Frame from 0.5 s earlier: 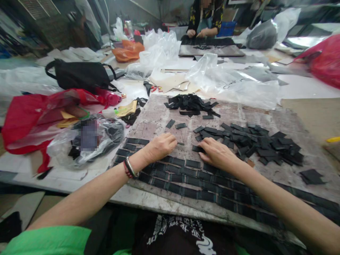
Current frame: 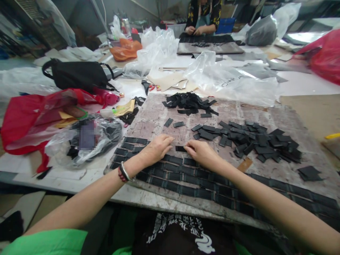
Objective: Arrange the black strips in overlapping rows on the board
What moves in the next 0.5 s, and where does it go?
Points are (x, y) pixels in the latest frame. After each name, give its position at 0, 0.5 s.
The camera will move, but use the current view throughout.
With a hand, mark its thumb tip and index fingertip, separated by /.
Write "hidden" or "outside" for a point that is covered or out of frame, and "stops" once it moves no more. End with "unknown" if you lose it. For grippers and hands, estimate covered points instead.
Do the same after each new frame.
left hand: (171, 147)/(175, 142) (165, 149)/(167, 146)

